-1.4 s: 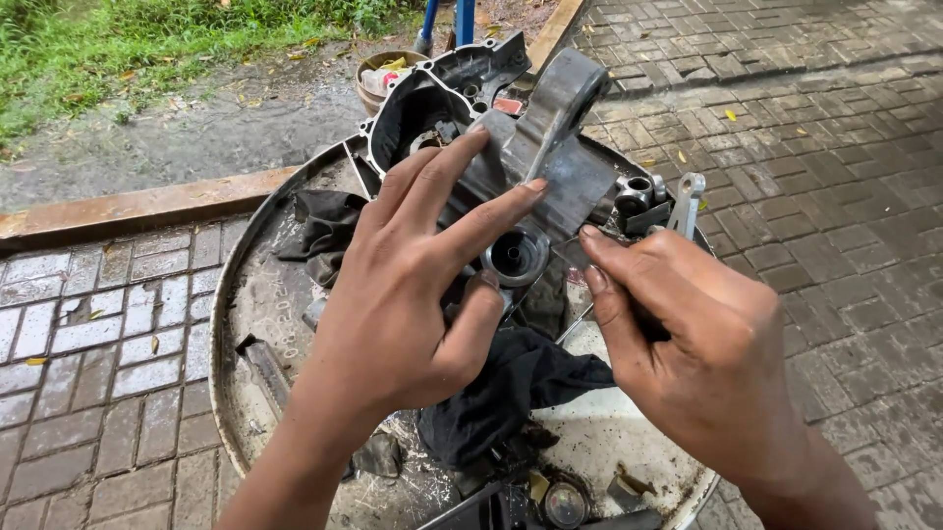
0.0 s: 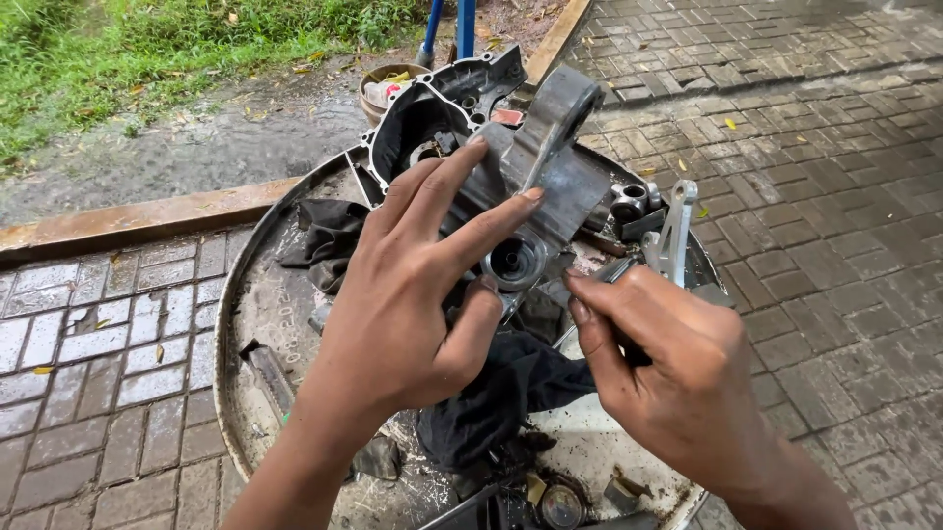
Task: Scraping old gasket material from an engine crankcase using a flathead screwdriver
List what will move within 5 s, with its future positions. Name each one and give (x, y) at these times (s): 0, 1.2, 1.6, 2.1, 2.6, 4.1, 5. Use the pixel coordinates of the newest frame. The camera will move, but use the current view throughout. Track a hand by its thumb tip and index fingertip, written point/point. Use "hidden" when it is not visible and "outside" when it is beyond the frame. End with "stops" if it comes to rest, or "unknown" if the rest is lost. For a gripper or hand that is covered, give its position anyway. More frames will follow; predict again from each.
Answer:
grey metal crankcase half with mounting lug: (505, 225) (495, 220) (496, 222) (494, 217) (491, 216) (482, 215) (486, 228)
small folded piece of dark sandpaper: (560, 283) (552, 293) (551, 278) (537, 274) (519, 284) (516, 282) (593, 249)
left hand: (489, 302)/(532, 194) (480, 295)/(519, 187) (476, 295)/(517, 185) (469, 291)/(512, 184) (464, 284)/(506, 181) (466, 247)/(498, 174) (520, 311)/(528, 255)
right hand: (580, 303)/(571, 274) (567, 309)/(559, 283) (566, 294)/(570, 249) (533, 297)/(554, 279) (528, 299)/(542, 287) (540, 299)/(538, 284) (557, 250)/(570, 220)

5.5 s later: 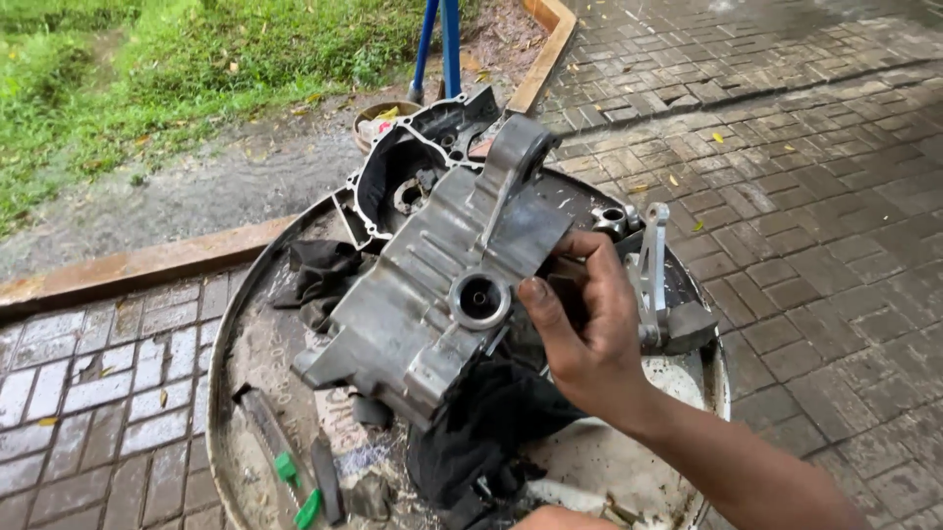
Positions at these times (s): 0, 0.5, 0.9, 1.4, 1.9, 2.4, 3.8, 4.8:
grey metal crankcase half with mounting lug: (449, 268) (452, 263) (472, 257) (463, 254) (422, 244) (415, 242) (429, 246) (431, 248)
small folded piece of dark sandpaper: (563, 275) (563, 273) (570, 271) (548, 229) (573, 196) (538, 248) (487, 254) (492, 257)
right hand: (527, 286)/(543, 265) (526, 287)/(543, 258) (528, 284)/(547, 252) (503, 241)/(524, 238) (542, 206)/(562, 225) (509, 277)/(525, 282) (505, 275)/(493, 255) (506, 275)/(508, 272)

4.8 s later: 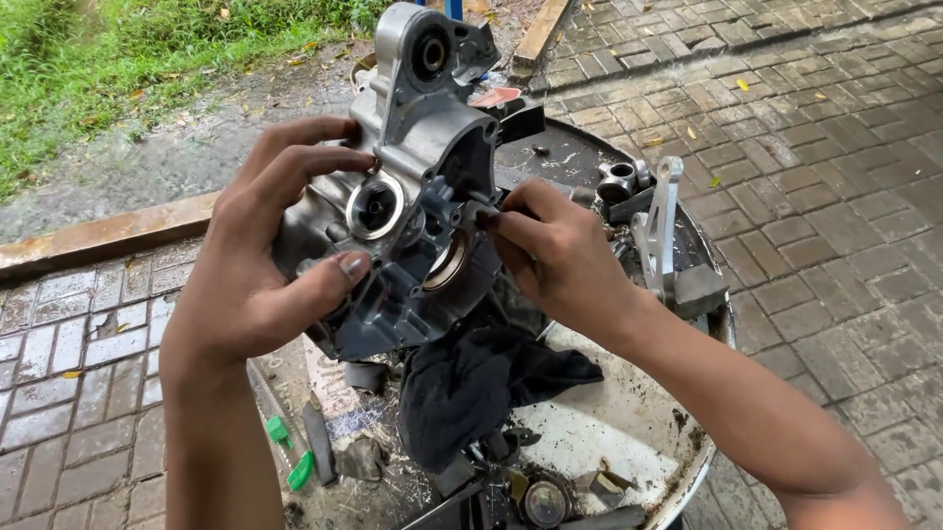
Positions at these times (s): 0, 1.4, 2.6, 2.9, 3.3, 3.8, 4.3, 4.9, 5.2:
grey metal crankcase half with mounting lug: (401, 206) (396, 202) (387, 198) (386, 201) (379, 205) stops
small folded piece of dark sandpaper: (480, 215) (481, 224) (444, 291) (446, 297) (442, 301) (434, 299) (439, 301) (441, 307) (448, 305)
left hand: (350, 264)/(372, 164) (351, 257)/(370, 163) (341, 246)/(368, 163) (343, 249)/(368, 164) (341, 253)/(369, 168) (341, 252)/(370, 168) (338, 250)/(365, 163) stops
right hand: (496, 235)/(498, 232) (489, 248)/(490, 216) (474, 310)/(457, 298) (464, 311)/(456, 303) (456, 314)/(444, 297) (450, 323)/(434, 294) (449, 324)/(434, 303) (441, 331)/(435, 302) (441, 322)/(432, 302)

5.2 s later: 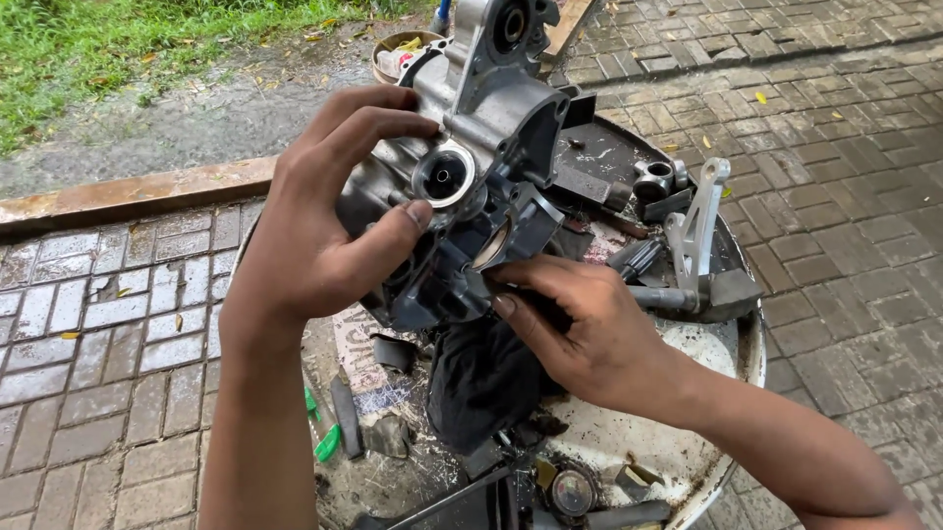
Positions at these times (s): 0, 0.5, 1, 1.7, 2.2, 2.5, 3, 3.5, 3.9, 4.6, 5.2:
small folded piece of dark sandpaper: (504, 289) (494, 290) (491, 287) (491, 290) (503, 292) (498, 290) (499, 290) (495, 290) (517, 263) (495, 268) (495, 267)
right hand: (498, 305)/(486, 285) (498, 314)/(489, 286) (501, 310)/(485, 278) (503, 315)/(489, 282) (504, 316)/(495, 289) (502, 317)/(493, 288) (500, 316)/(492, 281) (503, 314)/(487, 277) (526, 289)/(517, 256) (515, 291)/(504, 260) (516, 289)/(501, 247)

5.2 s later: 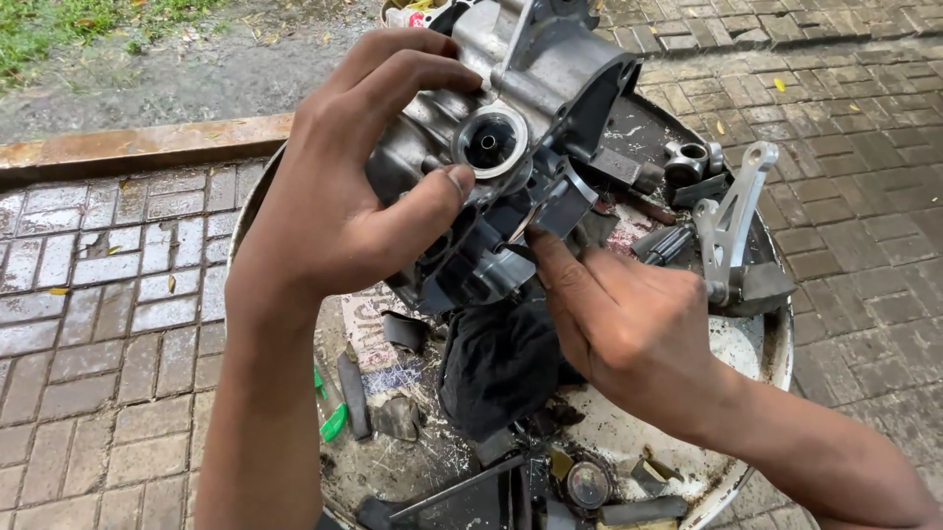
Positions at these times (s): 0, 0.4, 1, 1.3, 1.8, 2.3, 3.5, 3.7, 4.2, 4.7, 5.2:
small folded piece of dark sandpaper: (530, 247) (525, 253) (523, 254) (523, 252) (523, 252) (530, 245) (527, 250) (527, 254) (521, 253) (561, 250) (552, 250)
right hand: (551, 272)/(540, 226) (547, 281)/(536, 225) (539, 275)/(518, 256) (544, 277)/(534, 244) (540, 276)/(513, 262) (545, 265)/(530, 273) (549, 277)/(538, 246) (543, 278)/(528, 261) (535, 272)/(543, 313) (529, 271)/(537, 278) (510, 258)/(506, 291)

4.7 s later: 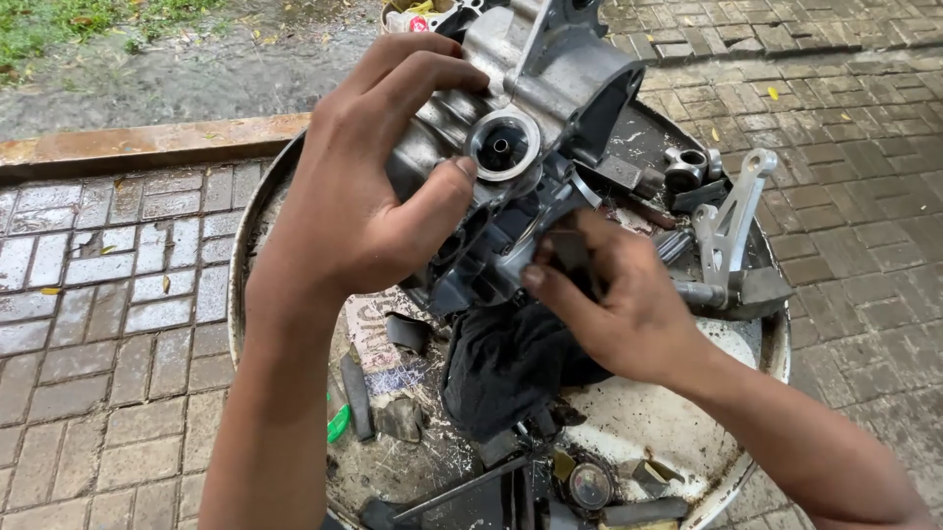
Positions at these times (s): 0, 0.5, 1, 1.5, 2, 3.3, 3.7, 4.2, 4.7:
small folded piece of dark sandpaper: (567, 253) (559, 254) (563, 258) (559, 273) (576, 273) (517, 264) (517, 264) (518, 257) (520, 257)
right hand: (536, 274)/(544, 281) (517, 261)/(513, 293) (522, 258)/(512, 284) (520, 258)/(528, 286) (537, 266)/(532, 279) (531, 269)/(534, 324) (530, 277)/(533, 322) (532, 277)/(537, 294) (540, 281)/(532, 253)

